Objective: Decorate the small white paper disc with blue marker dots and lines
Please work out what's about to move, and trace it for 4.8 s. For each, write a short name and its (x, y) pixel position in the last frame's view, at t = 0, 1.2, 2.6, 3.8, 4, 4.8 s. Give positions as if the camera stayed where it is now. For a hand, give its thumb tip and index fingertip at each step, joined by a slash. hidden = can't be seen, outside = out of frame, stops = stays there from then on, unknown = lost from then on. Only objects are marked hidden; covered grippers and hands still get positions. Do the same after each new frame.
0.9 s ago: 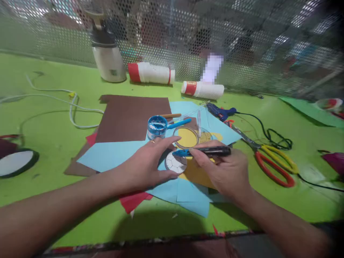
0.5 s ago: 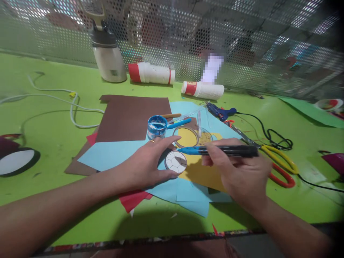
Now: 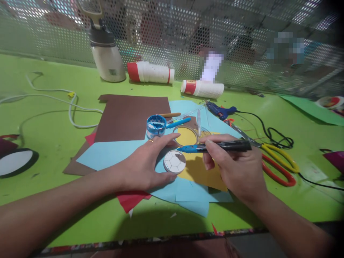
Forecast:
black marker with blue tip: (215, 147) (201, 151) (205, 152) (202, 151) (202, 152) (208, 152)
right hand: (206, 143)/(202, 144) (193, 152)/(191, 150) (196, 152)/(196, 150) (193, 151)/(193, 151) (193, 151)/(193, 151) (200, 150)/(196, 147)

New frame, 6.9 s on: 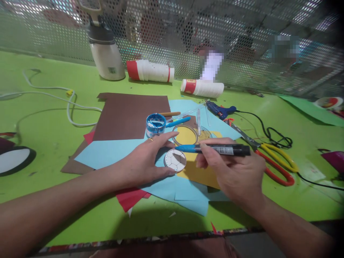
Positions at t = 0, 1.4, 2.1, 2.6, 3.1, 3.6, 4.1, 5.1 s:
black marker with blue tip: (213, 149) (202, 150) (220, 152) (227, 145) (189, 104) (165, 114) (191, 103) (208, 142)
left hand: (174, 171)/(175, 133) (174, 170)/(177, 134) (174, 171)/(177, 134) (175, 177)/(179, 136) (172, 172)/(179, 142) (170, 173)/(181, 154) (171, 172)/(181, 147) (172, 172)/(175, 144)
right hand: (199, 148)/(198, 146) (192, 150)/(191, 149) (204, 150)/(205, 148) (215, 140)/(212, 134) (189, 101)/(181, 108) (156, 120)/(155, 118) (190, 98)/(186, 108) (205, 140)/(199, 140)

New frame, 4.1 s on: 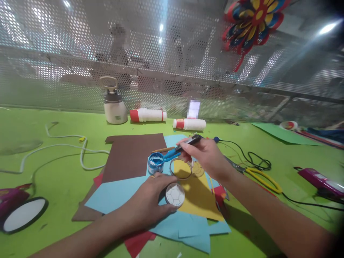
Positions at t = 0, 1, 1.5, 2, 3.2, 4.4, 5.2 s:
black marker with blue tip: (182, 147) (199, 175) (195, 181) stops
left hand: (174, 207)/(179, 181) (174, 208)/(174, 178) (176, 207)/(174, 176) (172, 205)/(174, 169) stops
right hand: (181, 145)/(179, 150) (196, 174)/(192, 174) (192, 182)/(187, 181) (191, 181)/(187, 179) (188, 182)/(184, 181) (190, 182)/(186, 181) (190, 182)/(187, 182)

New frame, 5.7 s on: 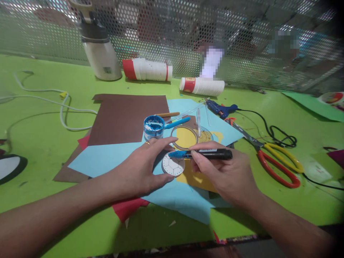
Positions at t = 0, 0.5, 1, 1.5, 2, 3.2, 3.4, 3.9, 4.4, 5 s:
black marker with blue tip: (200, 154) (206, 153) (202, 153) (202, 153) (202, 154) (202, 153) (202, 153) (202, 155) (212, 153) (205, 152)
right hand: (193, 154)/(191, 154) (199, 151)/(195, 152) (195, 152)/(192, 152) (195, 152)/(193, 151) (194, 154)/(192, 154) (195, 152)/(193, 152) (194, 153)/(192, 151) (193, 154)/(192, 155) (202, 151)/(199, 150) (200, 152)/(194, 151)

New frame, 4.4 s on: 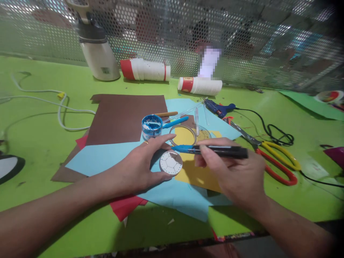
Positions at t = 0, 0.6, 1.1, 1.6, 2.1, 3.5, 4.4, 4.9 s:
black marker with blue tip: (210, 150) (203, 150) (200, 154) (200, 154) (199, 157) (202, 157) (201, 159) (203, 159)
right hand: (200, 149)/(197, 148) (198, 150)/(192, 149) (193, 154)/(188, 152) (192, 153)/(188, 152) (191, 156)/(186, 154) (193, 158)/(189, 154) (192, 159)/(187, 156) (195, 159)/(190, 155)

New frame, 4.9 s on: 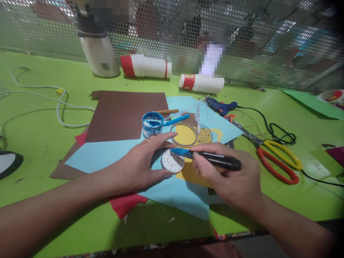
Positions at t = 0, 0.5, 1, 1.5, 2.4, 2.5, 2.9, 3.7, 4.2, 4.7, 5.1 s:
black marker with blue tip: (205, 157) (203, 156) (202, 156) (201, 156) (207, 155) (206, 155) (204, 155) (203, 155) (202, 155) (211, 152) (229, 148)
right hand: (196, 157)/(192, 153) (193, 155)/(190, 152) (192, 155)/(189, 152) (191, 154)/(188, 153) (198, 153)/(195, 154) (196, 153)/(193, 153) (194, 152)/(191, 152) (194, 152)/(191, 153) (194, 152)/(192, 153) (201, 148)/(200, 152) (221, 145)/(212, 143)

